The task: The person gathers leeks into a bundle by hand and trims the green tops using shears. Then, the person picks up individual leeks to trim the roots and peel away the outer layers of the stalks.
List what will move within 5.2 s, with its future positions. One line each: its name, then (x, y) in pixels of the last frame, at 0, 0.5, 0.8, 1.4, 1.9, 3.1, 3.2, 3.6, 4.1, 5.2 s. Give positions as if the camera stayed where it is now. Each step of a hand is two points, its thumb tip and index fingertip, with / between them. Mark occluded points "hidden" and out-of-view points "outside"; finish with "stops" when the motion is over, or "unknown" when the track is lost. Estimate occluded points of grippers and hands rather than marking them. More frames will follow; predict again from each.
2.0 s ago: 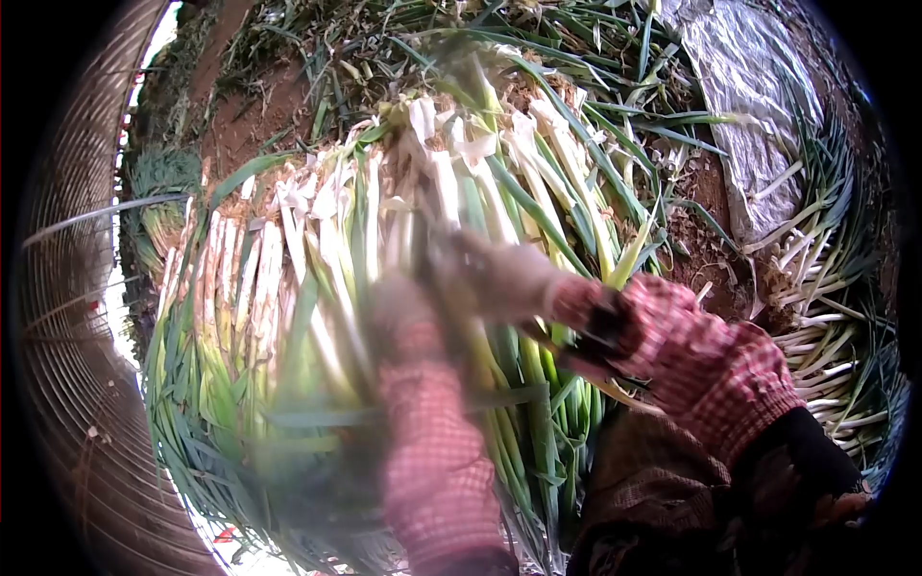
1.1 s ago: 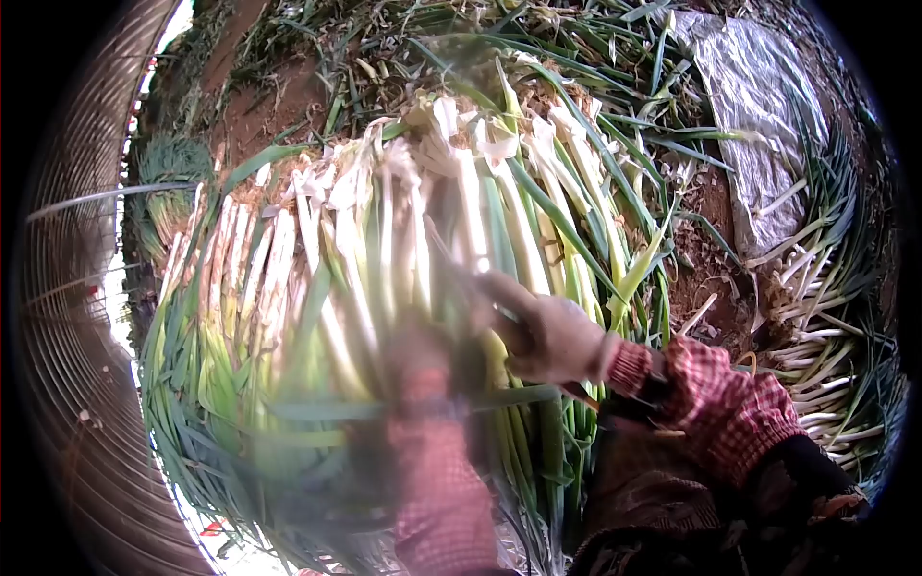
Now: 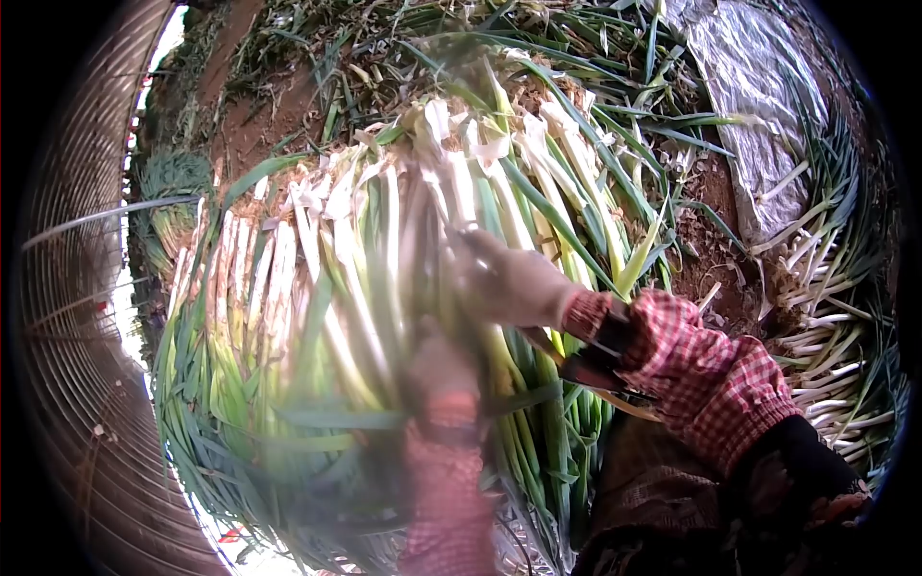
metal shears: (461, 252) (469, 247) (490, 240) (566, 239) (536, 258) (600, 269) (579, 327) (568, 318) (527, 254) (578, 321)
leek with loose white skin: (439, 274) (463, 269) (467, 265) (459, 275) (406, 253) (402, 270) hidden hidden hidden hidden
left hand: (450, 346)/(427, 332) (472, 354)/(439, 320) (494, 332)/(451, 313) (476, 313)/(448, 320) (432, 306)/(407, 284) (523, 274)/(512, 271) (491, 291)/(487, 282) (443, 325)/(429, 314) (504, 284)/(486, 279) (347, 32)/(384, 36)
right hand: (485, 310)/(472, 243) (511, 302)/(497, 224) (527, 288)/(515, 214) (575, 311)/(564, 222) (570, 320)/(550, 237) (622, 355)/(614, 263) (624, 380)/(610, 287) (603, 377)/(587, 294) (550, 311)/(540, 242) (627, 388)/(598, 307)

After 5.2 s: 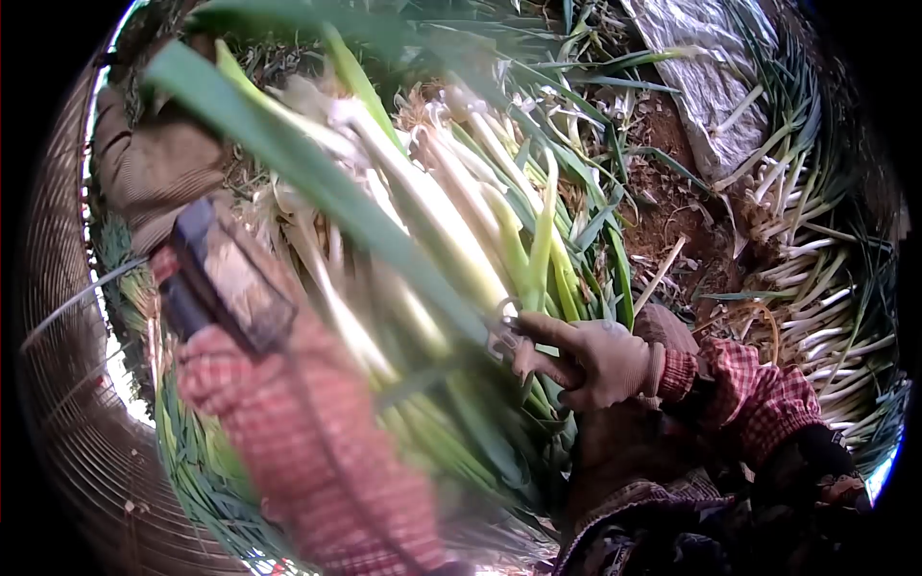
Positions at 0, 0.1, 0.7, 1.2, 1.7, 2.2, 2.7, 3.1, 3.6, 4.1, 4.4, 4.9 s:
metal shears: (504, 334) (512, 343) (515, 371) (431, 270) (398, 229) (469, 271) (479, 293) (485, 273) (421, 167) (493, 300) (490, 289) (444, 229)
leek with dry outer layers: hidden hidden (412, 304) (404, 277) (388, 248) (363, 240) (388, 185) (402, 183) (412, 218) (412, 218) (412, 218) hidden
left hand: (171, 130)/(213, 108) (217, 132)/(275, 105) (420, 341)/(409, 319) (447, 308)/(428, 295) (436, 271)/(401, 263) (367, 269)/(378, 263) (141, 102)/(182, 71) (103, 163)/(151, 115) (393, 188)/(381, 182) (427, 293)/(422, 301) (297, 241)/(298, 248) (408, 214)/(402, 215)
right hand: (570, 395)/(525, 314) (572, 398)/(528, 319) (578, 410)/(533, 342) (464, 318)/(444, 246) (413, 252)/(408, 207) (527, 337)/(483, 255) (539, 344)/(492, 266) (549, 338)/(504, 251) (458, 226)/(434, 162) (567, 352)/(513, 267) (557, 341)/(504, 258) (482, 281)/(455, 209)

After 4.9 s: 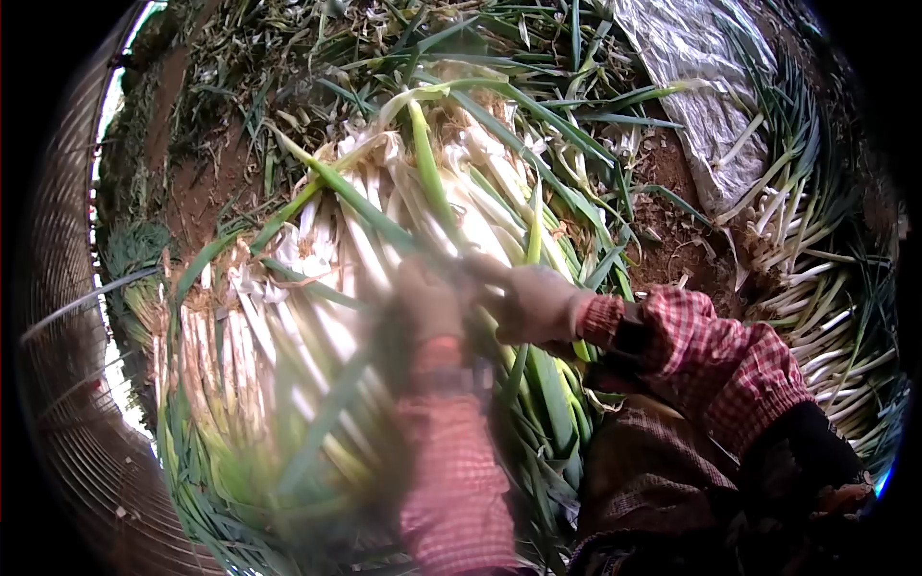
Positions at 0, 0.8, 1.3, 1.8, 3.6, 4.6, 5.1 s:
metal shears: (461, 276) (459, 289) (427, 225) (474, 249) (507, 241) (540, 151) (560, 152)
left hand: (425, 258)/(419, 258) (463, 319)/(452, 313) (477, 313)/(453, 306) (472, 323)/(462, 325) (382, 176)/(383, 187) (583, 164)/(576, 162) (543, 198)/(534, 199)
right hand: (498, 328)/(471, 256) (506, 341)/(482, 254) (457, 280)/(444, 202) (523, 315)/(495, 238) (564, 292)/(523, 224) (567, 188)/(548, 136) (598, 209)/(566, 145)

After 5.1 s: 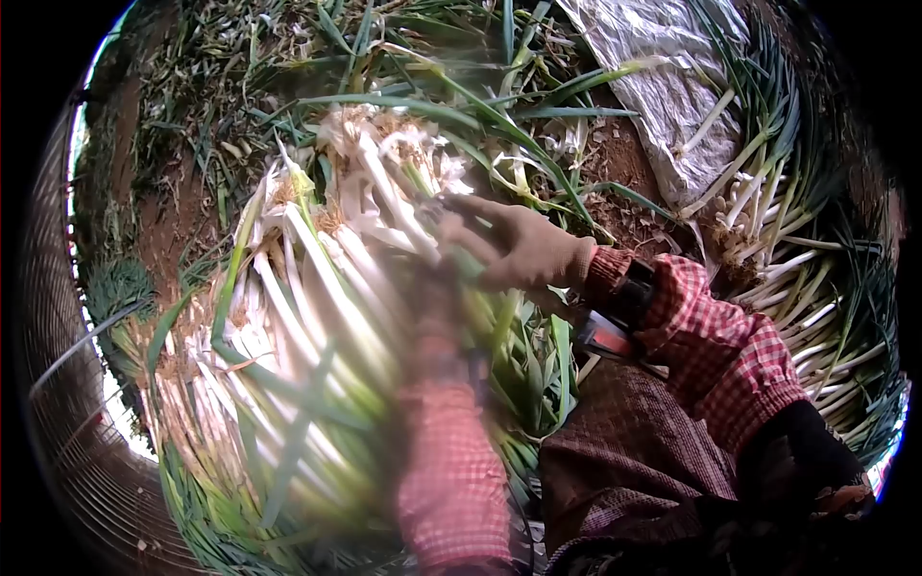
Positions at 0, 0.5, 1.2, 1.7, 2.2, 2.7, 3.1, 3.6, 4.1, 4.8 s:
metal shears: (436, 216) (537, 255) (408, 279) (378, 154) hidden hidden hidden hidden hidden hidden
bunch of peeled leeks: (367, 302) (387, 321) (369, 323) (385, 310) (397, 327) (432, 323) (430, 324) (424, 337) (439, 312) (451, 327)
left hand: (447, 246)/(444, 243) (388, 332)/(391, 321) (391, 359)/(367, 357) (390, 346)/(352, 326) (449, 365)/(412, 359) (414, 384)/(398, 382) (436, 386)/(420, 371) (367, 291)/(349, 266) (312, 219)/(305, 221) (453, 397)/(461, 399)
right hand: (481, 284)/(450, 199) (569, 307)/(546, 234) (418, 284)/(432, 277) (388, 175)/(379, 142) (389, 289)/(389, 298) (447, 277)/(432, 282) (434, 324)/(416, 319) (431, 330)/(407, 333) (446, 320)/(429, 329) (469, 310)/(455, 316)

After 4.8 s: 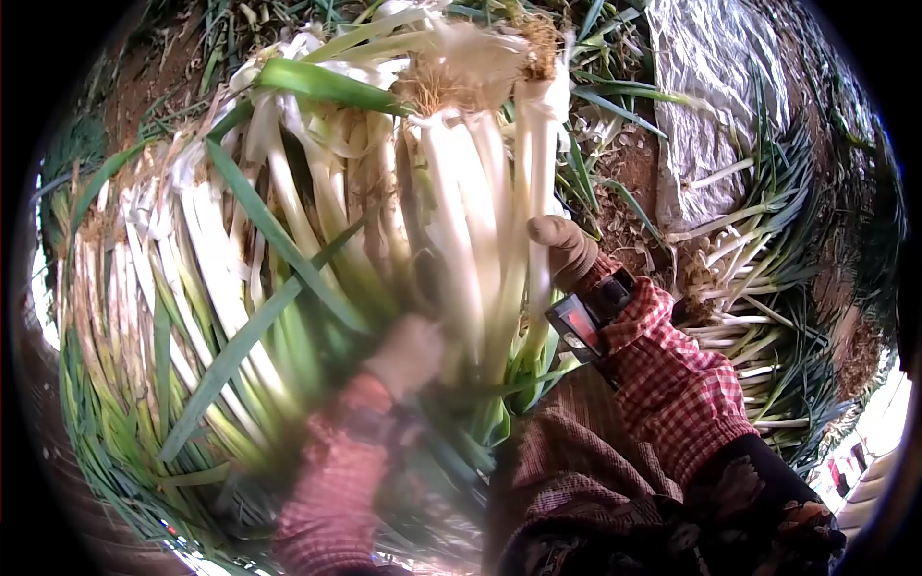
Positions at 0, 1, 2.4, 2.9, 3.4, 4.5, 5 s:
bunch of peeled leeks: (483, 245) (496, 224) (505, 226) (481, 231) (403, 274) (404, 264) (395, 271)
slender white leek: hidden hidden hidden hidden (196, 381) (196, 381) (177, 384)
left hand: (430, 334)/(437, 338) (365, 209)/(330, 196) (292, 124)/(272, 119) (367, 256)/(339, 246) (395, 412)/(359, 385) (342, 345)/(318, 322) (201, 384)/(187, 389)
right hand: (531, 228)/(488, 235) (543, 215)/(496, 217) (551, 223)/(499, 221) (524, 220)/(485, 227) (454, 238)/(411, 233) (486, 209)/(411, 225) (476, 212)/(406, 227)

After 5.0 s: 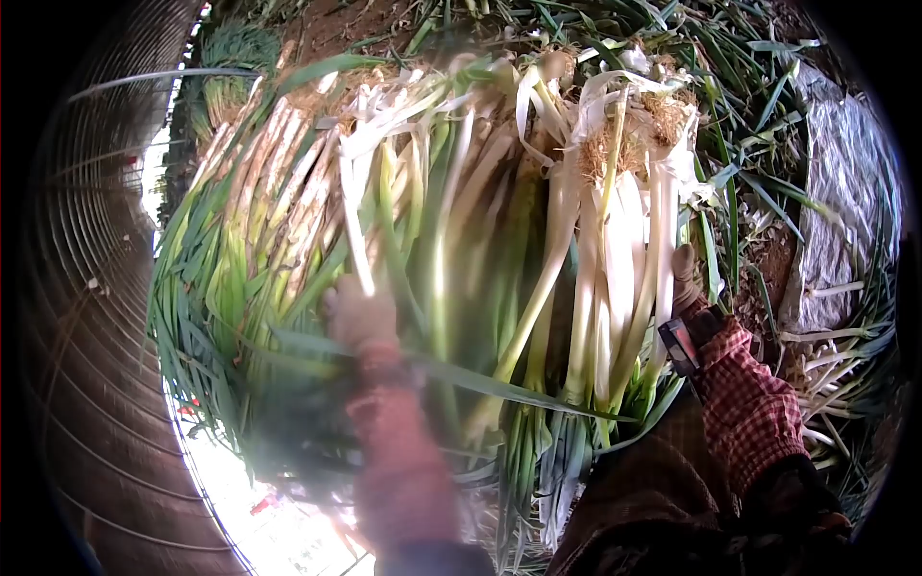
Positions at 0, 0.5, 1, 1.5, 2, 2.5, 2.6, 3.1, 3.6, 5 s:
long green leek leaf: hidden hidden hidden hidden (381, 236) (423, 150) (459, 121) hidden hidden hidden
slender white leek: (363, 274) (357, 266) (527, 305) (527, 293) stops
slender white leek: hidden hidden hidden hidden hidden hidden hidden (413, 227) (517, 254) (510, 229)
left hand: (377, 287)/(358, 285) (384, 298)/(373, 283) (510, 306)/(468, 273) (320, 277)/(316, 257) (485, 270)/(441, 232) (350, 41)/(356, 42) (351, 59)/(357, 68) (453, 263)/(446, 259) (499, 292)/(492, 272) (514, 246)/(494, 246)

